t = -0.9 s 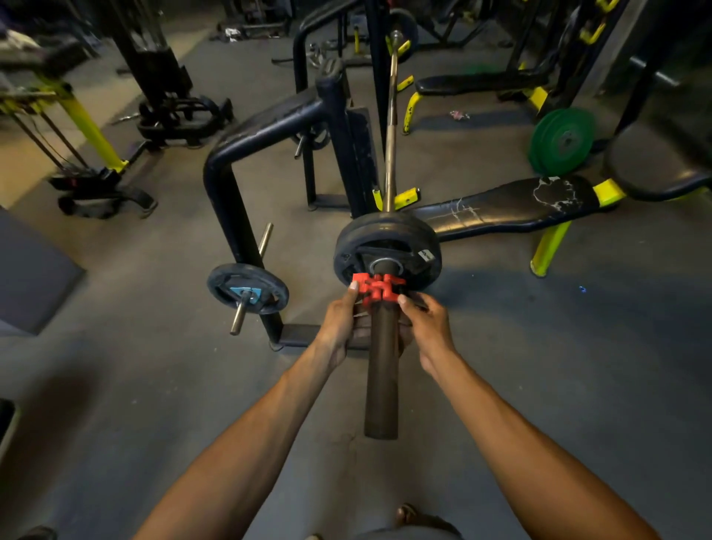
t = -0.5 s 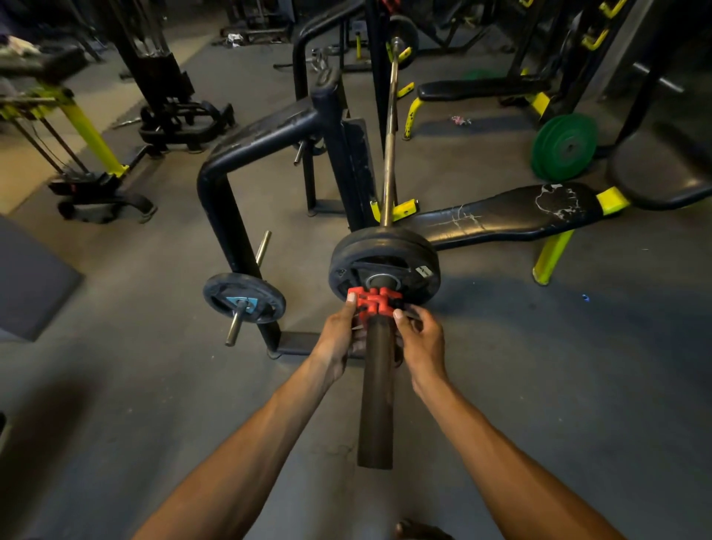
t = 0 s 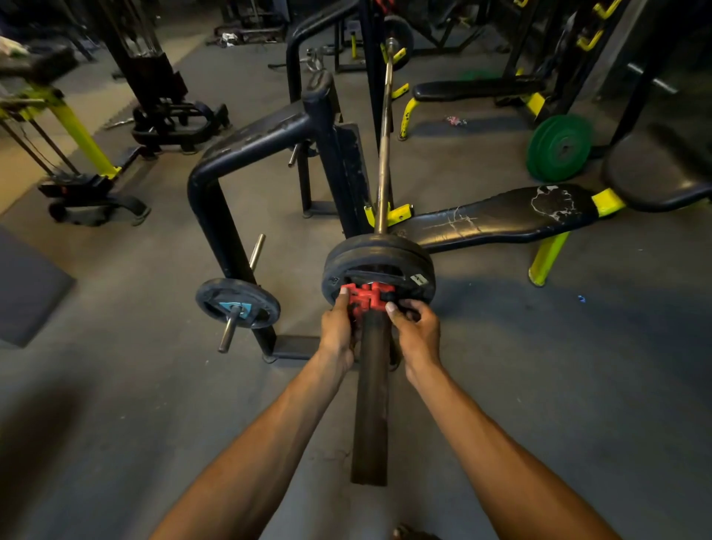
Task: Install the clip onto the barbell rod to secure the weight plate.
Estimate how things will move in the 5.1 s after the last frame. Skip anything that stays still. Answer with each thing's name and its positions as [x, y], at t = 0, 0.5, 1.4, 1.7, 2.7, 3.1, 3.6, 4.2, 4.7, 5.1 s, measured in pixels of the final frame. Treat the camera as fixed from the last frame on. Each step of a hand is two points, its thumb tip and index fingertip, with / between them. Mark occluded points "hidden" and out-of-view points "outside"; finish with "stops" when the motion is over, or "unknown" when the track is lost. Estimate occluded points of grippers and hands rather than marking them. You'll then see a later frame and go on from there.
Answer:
red barbell clip: [368, 297] [371, 299] [300, 311] hidden hidden hidden hidden hidden hidden hidden
left hand: [349, 290]/[365, 300] [346, 296]/[369, 311] [108, 395]/[121, 397] [34, 374]/[46, 378] [104, 179]/[109, 178] [153, 118]/[159, 119] [221, 69]/[225, 72] [300, 38]/[304, 41] [363, 14]/[367, 16] [389, 6]/[391, 7]
right hand: [387, 305]/[397, 302] [388, 306]/[397, 301] [137, 382]/[138, 377] [74, 358]/[78, 356] [117, 173]/[127, 175] [160, 118]/[167, 119] [225, 67]/[230, 70] [300, 42]/[304, 44] [362, 19]/[366, 21] [384, 1]/[387, 5]

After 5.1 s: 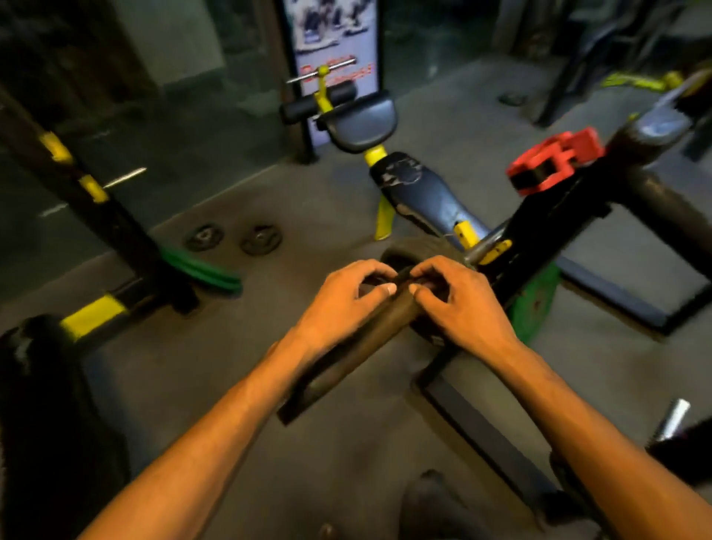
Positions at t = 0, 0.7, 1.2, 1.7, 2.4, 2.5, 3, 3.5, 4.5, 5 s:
red barbell clip: [553, 160] [546, 157] [513, 150] [366, 256] [249, 417] [250, 423] [254, 415] [294, 391] [406, 300] [404, 298]
left hand: [391, 287]/[394, 276] [533, 131]/[531, 138] [500, 145]/[511, 140] [355, 243]/[363, 243] [239, 397]/[265, 376] [237, 410]/[267, 384] [239, 412]/[270, 378] [272, 394]/[296, 361] [412, 300]/[411, 306] [393, 280]/[402, 292]
right hand: [412, 287]/[411, 277] [563, 152]/[605, 132] [495, 140]/[532, 128] [368, 253]/[396, 234] [259, 433]/[287, 392] [258, 442]/[286, 398] [256, 434]/[289, 396] [279, 418]/[318, 396] [412, 324]/[417, 330] [415, 316]/[419, 319]

